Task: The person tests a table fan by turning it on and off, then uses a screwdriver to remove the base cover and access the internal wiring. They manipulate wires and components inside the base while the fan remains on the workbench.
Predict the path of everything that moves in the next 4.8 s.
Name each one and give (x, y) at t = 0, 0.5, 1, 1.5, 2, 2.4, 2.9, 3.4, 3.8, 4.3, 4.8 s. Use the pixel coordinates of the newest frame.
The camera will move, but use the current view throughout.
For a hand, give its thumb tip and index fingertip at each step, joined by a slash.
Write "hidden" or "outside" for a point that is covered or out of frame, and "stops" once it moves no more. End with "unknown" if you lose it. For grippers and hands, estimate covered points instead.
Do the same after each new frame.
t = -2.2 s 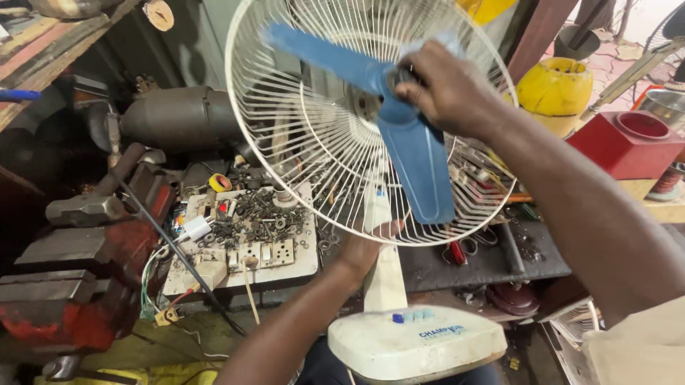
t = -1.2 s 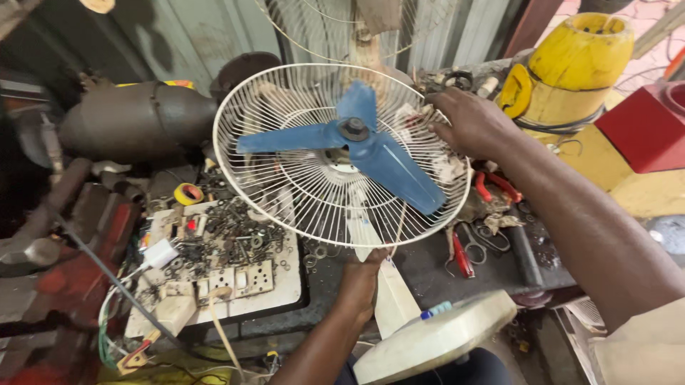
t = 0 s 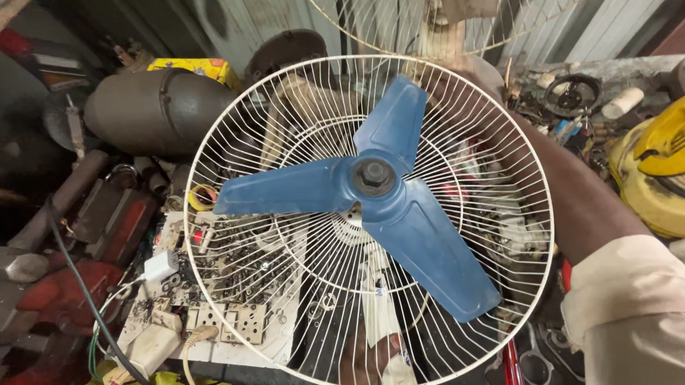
white table fan with blue blades: (377, 276) (368, 272) (368, 273) (394, 319) (407, 337) (390, 326) (403, 314) (415, 309) (401, 307) (409, 357) (385, 322)
red-handled screwdriver: (510, 358) (510, 358) (510, 358) (510, 358) (510, 358) (510, 358) (510, 358) (510, 358) outside outside outside
left hand: (393, 332)/(399, 328) (392, 333)/(399, 331) (392, 334)/(399, 333) (404, 363)/(409, 351) (418, 360)/(420, 346) (399, 340)/(409, 339) (399, 330)/(417, 334) (408, 325)/(422, 338) (406, 331)/(412, 326) outside/(405, 337) (404, 360)/(385, 314)
right hand: (447, 120)/(435, 93) (445, 114)/(433, 87) (451, 89)/(435, 62) (628, 239)/(605, 206) outside outside outside outside outside outside outside

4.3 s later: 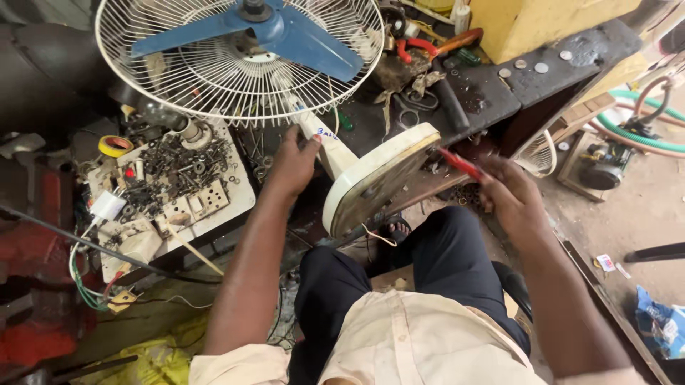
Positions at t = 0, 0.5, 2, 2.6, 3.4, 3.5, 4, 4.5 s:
white table fan with blue blades: (296, 105) (274, 105) (345, 103) (334, 105) (323, 109) (320, 110) (310, 111) (313, 124)
red-handled screwdriver: (456, 161) (486, 147) (489, 243) (467, 197) (451, 191) (450, 187) (454, 187) (481, 173)
left hand: (319, 136)/(300, 123) (304, 126)/(283, 128) (395, 199)/(369, 152) (433, 148)/(399, 118) (426, 144)/(395, 113) stops
right hand: (484, 177)/(479, 158) (458, 185)/(455, 175) (502, 267)/(503, 245) (519, 230)/(526, 206) (506, 221)/(509, 194) (506, 215)/(511, 191) (497, 208)/(503, 191) (495, 215)/(494, 207)

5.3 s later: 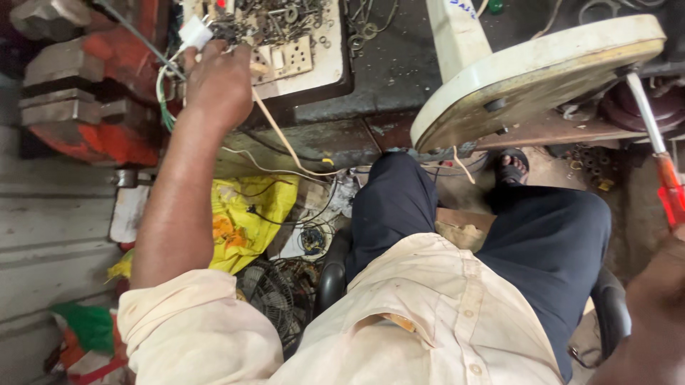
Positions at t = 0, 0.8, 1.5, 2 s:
red-handled screwdriver: (666, 169) (679, 186) (669, 180) outside
cream power plug with cord: (255, 68) (264, 70) (242, 67) (288, 67)
left hand: (236, 77)/(243, 55) (265, 80)/(259, 62) (254, 76)/(248, 67) (296, 82)/(292, 60)
right hand: (671, 252)/(649, 245) outside outside (619, 204)/(643, 187)

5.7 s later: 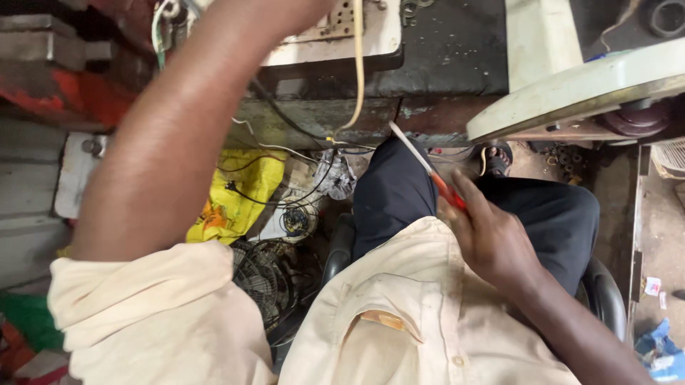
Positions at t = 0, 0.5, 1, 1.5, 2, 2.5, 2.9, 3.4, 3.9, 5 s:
red-handled screwdriver: (439, 184) (520, 253) (538, 244) outside outside outside outside outside outside outside
right hand: (449, 211)/(459, 169) (528, 282)/(534, 252) (546, 279)/(567, 254) outside outside outside outside outside outside outside

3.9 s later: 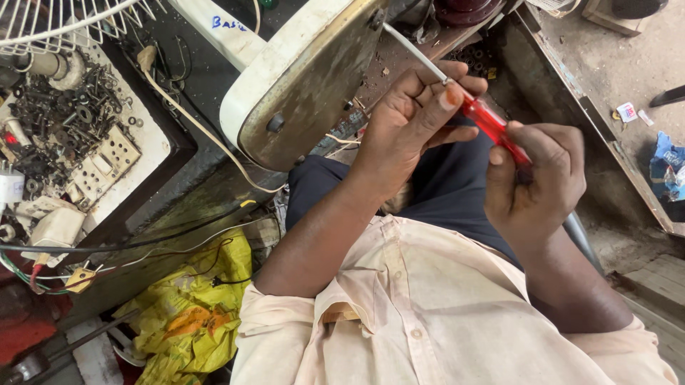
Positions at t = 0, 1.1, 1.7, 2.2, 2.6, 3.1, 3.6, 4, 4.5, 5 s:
red-handled screwdriver: (460, 96) (443, 114) (441, 160) (421, 156) (416, 179) (393, 175) (364, 188) (352, 191) (349, 195) (355, 190)
black rubber foot with screw: (377, 19) (371, 27) (397, 46) (405, 33) outside hidden hidden hidden hidden hidden
left hand: (449, 96)/(459, 81) (445, 102)/(454, 93) (433, 130)/(436, 127) (425, 152)/(427, 148) (424, 178)/(422, 173) (391, 178)/(397, 168) (323, 160)/(334, 158) (309, 164)/(321, 156) (312, 172)/(321, 161) (261, 158)/(196, 145)
right hand: (496, 138)/(515, 127) (463, 145)/(478, 135) (379, 68)/(400, 30) (414, 43)/(431, 27) outside (447, 208)/(421, 185) (407, 253)/(404, 206) (396, 254)/(392, 209) (392, 260)/(391, 213) (405, 244)/(400, 208)

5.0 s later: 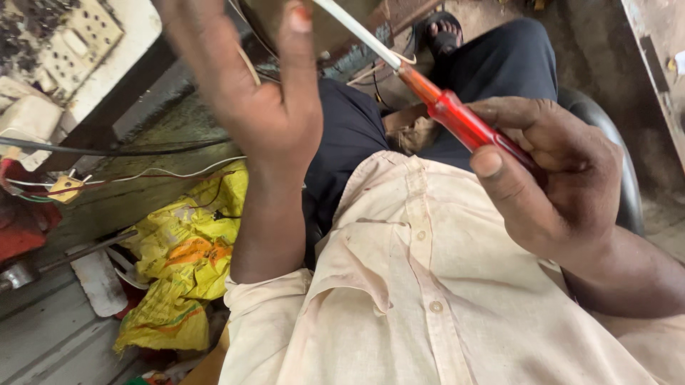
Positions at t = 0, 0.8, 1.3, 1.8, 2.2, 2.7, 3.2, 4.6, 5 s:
white table fan with blue blades: (326, 27) outside outside outside outside stops
red-handled screwdriver: (421, 87) (500, 52) (488, 62) (486, 65) (490, 70) (469, 92) (476, 82) (441, 94) (438, 97)
left hand: (302, 23)/outside outside outside outside (384, 3)/outside (371, 67)/(342, 39) (420, 85)/(425, 60) (407, 53)/(423, 45) (405, 62)/(420, 55)
right hand: (483, 159)/(475, 118) (552, 119)/(551, 90) (518, 128)/(557, 79) (531, 118)/(550, 89) (515, 127)/(550, 106) (503, 128)/(512, 104) (499, 115)/(496, 108) (470, 154)/(479, 110) (465, 156)/(481, 111)

